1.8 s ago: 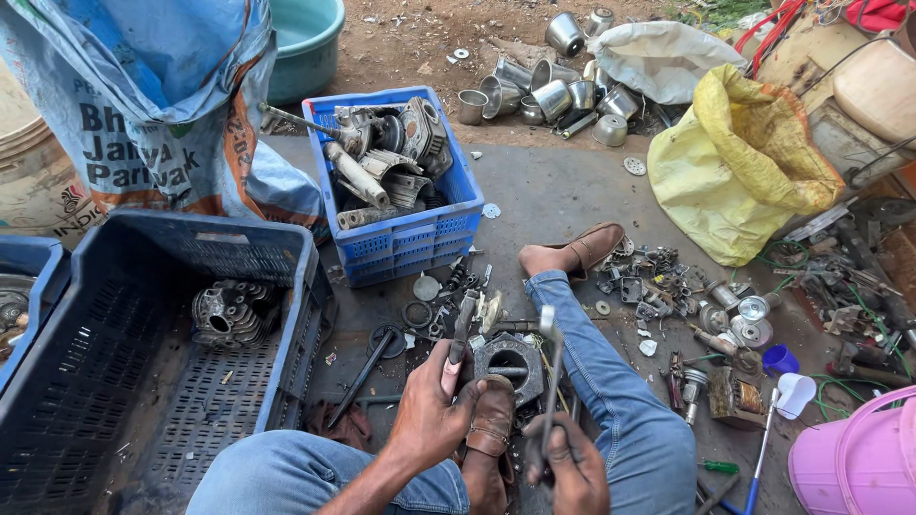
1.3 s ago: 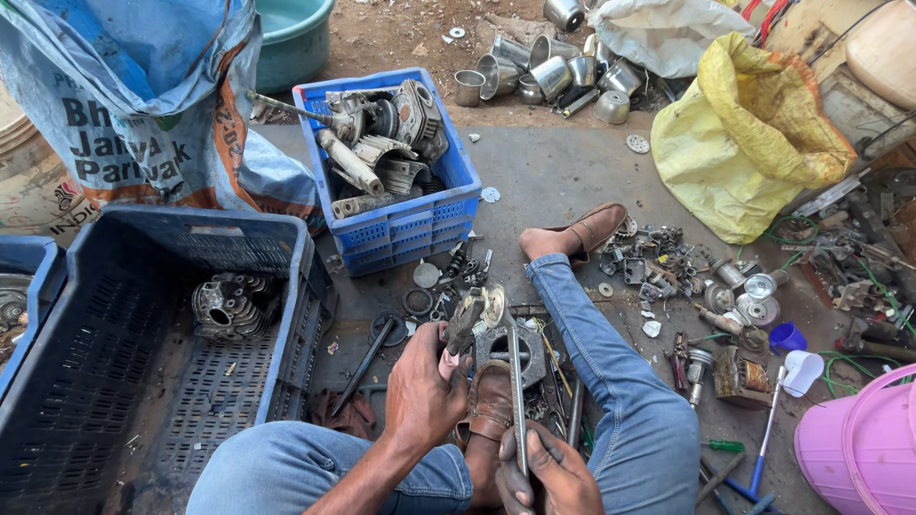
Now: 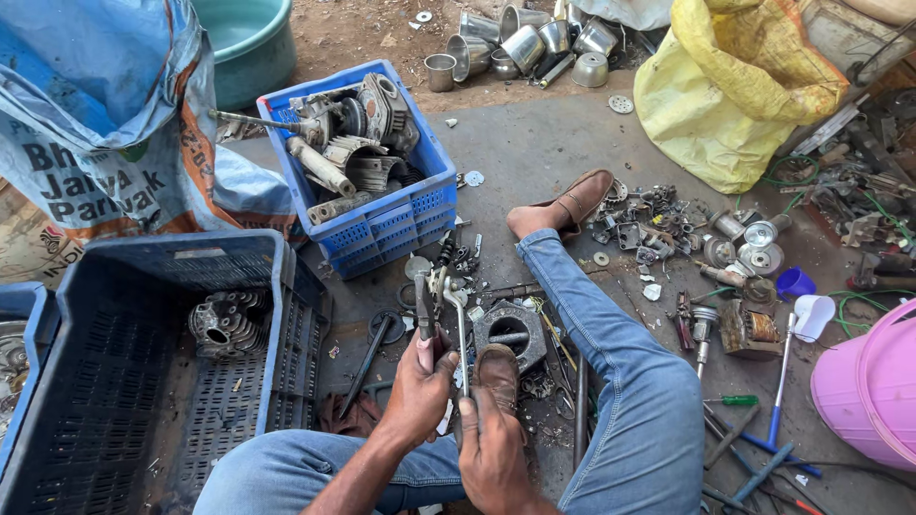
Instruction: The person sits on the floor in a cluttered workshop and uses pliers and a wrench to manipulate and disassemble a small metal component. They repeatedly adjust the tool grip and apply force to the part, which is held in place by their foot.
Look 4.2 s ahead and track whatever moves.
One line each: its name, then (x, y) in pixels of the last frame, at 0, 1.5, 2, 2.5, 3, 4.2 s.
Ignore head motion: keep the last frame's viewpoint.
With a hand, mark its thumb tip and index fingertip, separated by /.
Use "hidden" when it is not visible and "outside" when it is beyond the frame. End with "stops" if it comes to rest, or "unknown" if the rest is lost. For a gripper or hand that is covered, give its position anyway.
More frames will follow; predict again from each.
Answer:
red-handled pliers: (425, 329) (426, 334) (434, 335) (435, 335) (444, 368) (443, 373)
long ring wrench: (464, 365) (500, 395) (491, 403) (484, 392) (496, 355) (509, 343)
small round metal component: (441, 286) (443, 284) (455, 297) (456, 297) (467, 301) (471, 304)
left hand: (455, 355)/(449, 347) (459, 361)/(454, 355) (451, 352)/(440, 342) (455, 358)/(443, 351) (469, 385)/(470, 378) (462, 394)/(470, 376)
right hand: (465, 401)/(463, 403) (506, 385)/(495, 354) (500, 367)/(483, 347) (492, 367)/(481, 344) (500, 362)/(496, 340) (515, 360)/(510, 336)

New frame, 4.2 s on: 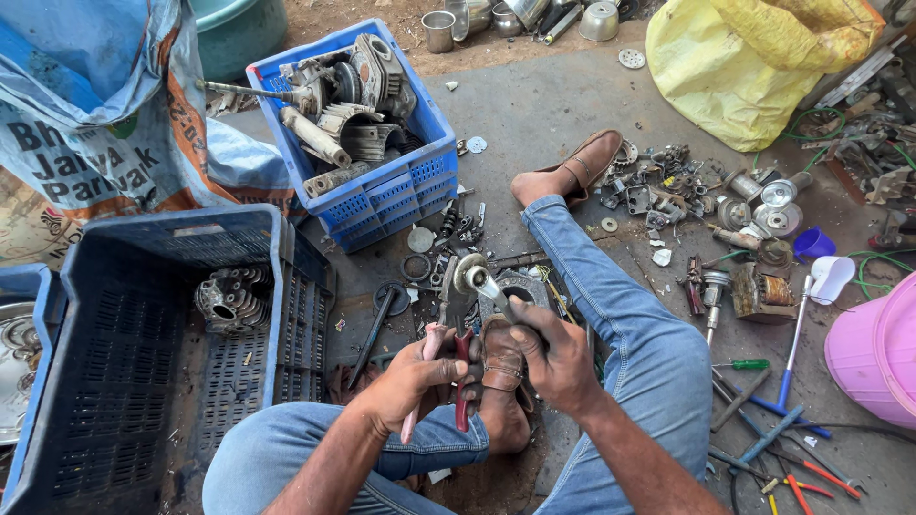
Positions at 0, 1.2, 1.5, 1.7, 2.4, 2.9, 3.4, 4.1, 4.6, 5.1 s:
red-handled pliers: (444, 343) (457, 358) (447, 345) (446, 341) (451, 328) (450, 325) (451, 326) (450, 327) (454, 320) (519, 331)
long ring wrench: (510, 312) (550, 313) (544, 334) (572, 321) (534, 351) (517, 375) (516, 378) (518, 379) (510, 376) (551, 339)
small round metal component: (471, 273) (493, 283) (478, 268) (480, 267) (488, 275) (487, 276) (491, 281) (489, 280) (480, 275) (528, 294)
left hand: (463, 364)/(472, 346) (477, 382)/(488, 366) (469, 369)/(476, 351) (469, 367)/(474, 349) (474, 365)/(476, 347) (462, 349)/(455, 332) (458, 346)/(453, 329) (455, 346)/(451, 330) (460, 347)/(456, 335) (529, 342)/(527, 347)
right hand: (516, 329)/(511, 305) (567, 317)/(533, 308) (547, 320)/(535, 315) (574, 343)/(555, 321) (536, 384)/(514, 358) (531, 384)/(490, 372) (528, 390)/(484, 382) (529, 388)/(487, 381) (512, 400)/(495, 375) (547, 356)/(548, 331)

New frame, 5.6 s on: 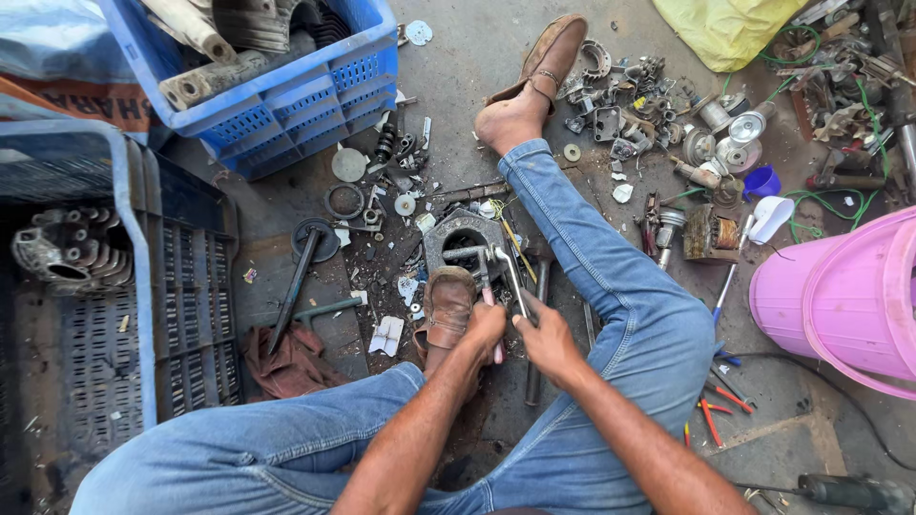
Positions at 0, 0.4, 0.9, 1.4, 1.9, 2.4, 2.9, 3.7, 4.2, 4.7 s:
red-handled pliers: (488, 296) (489, 301) (482, 305) (479, 292) (495, 325) (446, 321) (393, 293) (346, 283) stops
long ring wrench: (520, 296) (519, 301) (512, 304) (532, 295) (541, 365) (535, 367) (524, 359) (527, 348) (544, 342) (542, 339)
small round metal component: (491, 253) (493, 255) (482, 256) (502, 223) (531, 286) (531, 284) (524, 281) (525, 275) (556, 264) (554, 262)
left hand: (501, 306)/(507, 314) (500, 309)/(502, 316) (502, 306)/(505, 311) (495, 309)/(495, 303) (485, 369)/(479, 343) (457, 343)/(459, 322) (399, 307)/(376, 291) (350, 308)/(311, 288) (317, 276)/(284, 268) (299, 220)/(282, 207)
right hand: (518, 316)/(523, 287) (516, 328)/(524, 298) (513, 329)/(518, 297) (526, 327)/(525, 308) (557, 305)/(538, 272) (545, 280)/(525, 278) (544, 275)/(521, 274) (545, 268)/(520, 265) (580, 260)/(550, 254) (577, 257)/(549, 250)

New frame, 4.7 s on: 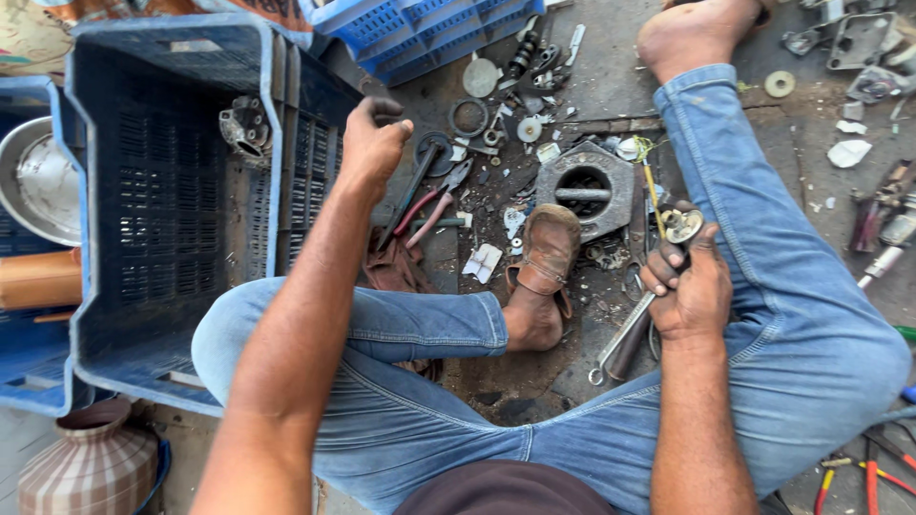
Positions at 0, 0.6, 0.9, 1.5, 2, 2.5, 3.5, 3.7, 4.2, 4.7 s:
long ring wrench: (635, 312) (649, 310) (639, 312) (657, 318) (704, 331) (710, 320) (695, 238) (692, 251) (645, 287) (610, 313)
small round metal component: (681, 225) (703, 228) (676, 226) (715, 232) (775, 245) (758, 233) (691, 234) (683, 239) (630, 235) (602, 216)
small thin spanner: hidden hidden hidden hidden hidden hidden (640, 259) (628, 263) (591, 247) (583, 247)
left hand: (406, 128)/(395, 113) (438, 176)/(425, 159) (464, 176)/(446, 157) (511, 200)/(502, 158) (634, 252)/(630, 254) (628, 251)/(630, 244) (628, 283)/(625, 258) (621, 280)/(616, 258) (582, 261)/(579, 267) (578, 266)/(580, 268)
right hand: (717, 224)/(681, 208) (736, 229)/(702, 210) (704, 226)/(681, 212) (753, 235)/(720, 215) (778, 263)/(764, 263) (789, 247)/(763, 221) (698, 244)/(689, 209) (685, 255)/(694, 215) (637, 253)/(648, 217) (641, 227)/(623, 208)

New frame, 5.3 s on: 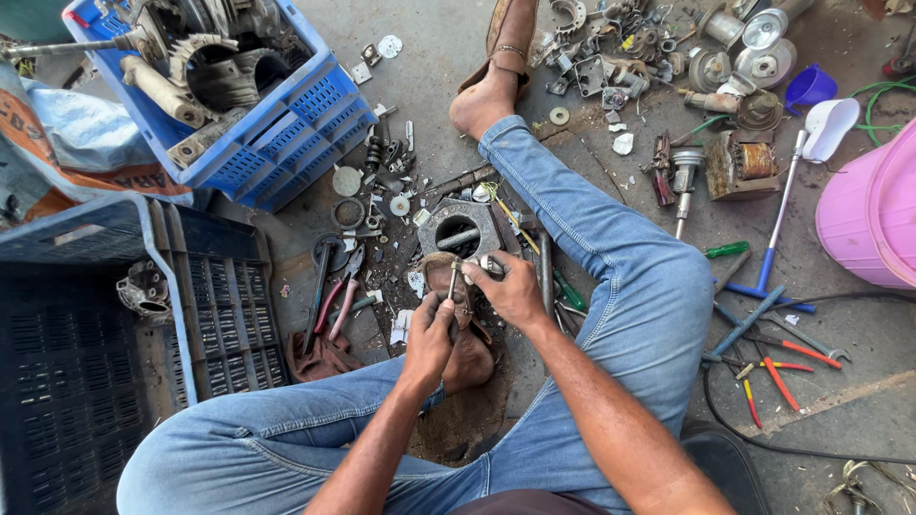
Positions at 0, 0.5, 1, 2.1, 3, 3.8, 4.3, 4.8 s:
long ring wrench: (492, 267) (482, 277) (489, 269) (547, 241) (523, 276) (499, 273) (487, 279) (475, 255)
small round metal component: (462, 266) (461, 279) hidden (449, 220) (432, 256) (437, 250) stops
left hand: (452, 302)/(461, 301) (456, 301)/(452, 282) (458, 266)/(465, 268) (445, 207)/(453, 205) (425, 246)/(430, 242) stops
right hand: (467, 269)/(485, 257) (464, 275)/(479, 276) (467, 266)/(477, 267) (527, 224)/(522, 228) (503, 238)/(509, 238) (494, 310)/(498, 311) (494, 304)/(512, 297) (490, 272)/(511, 264)

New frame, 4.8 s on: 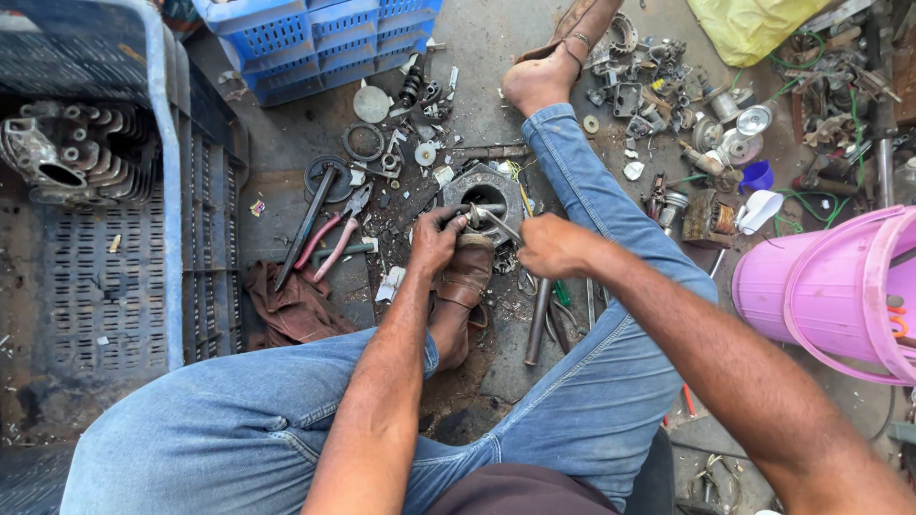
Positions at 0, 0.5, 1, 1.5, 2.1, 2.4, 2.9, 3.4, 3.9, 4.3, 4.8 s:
long ring wrench: (512, 235) (514, 266) (505, 271) (499, 270) (498, 271) (532, 263) (572, 269) (547, 278) (522, 302) (508, 286) (508, 280)
left hand: (466, 214)/(468, 201) (472, 217)/(469, 203) (470, 216)/(468, 203) (465, 224)/(468, 212) (468, 227)/(469, 213) (481, 231)/(469, 205) (479, 219)/(476, 201) (480, 219)/(478, 202) (481, 230)/(476, 202) stops
right hand: (526, 255)/(545, 253) (515, 290)/(530, 291) (509, 304)/(517, 293) (499, 294)/(510, 291) (494, 286)/(501, 284) (524, 280)/(515, 282) (557, 281)/(554, 264) (559, 287)/(546, 256) (519, 297)/(516, 271) (510, 272)/(505, 249) (500, 272)/(500, 244)

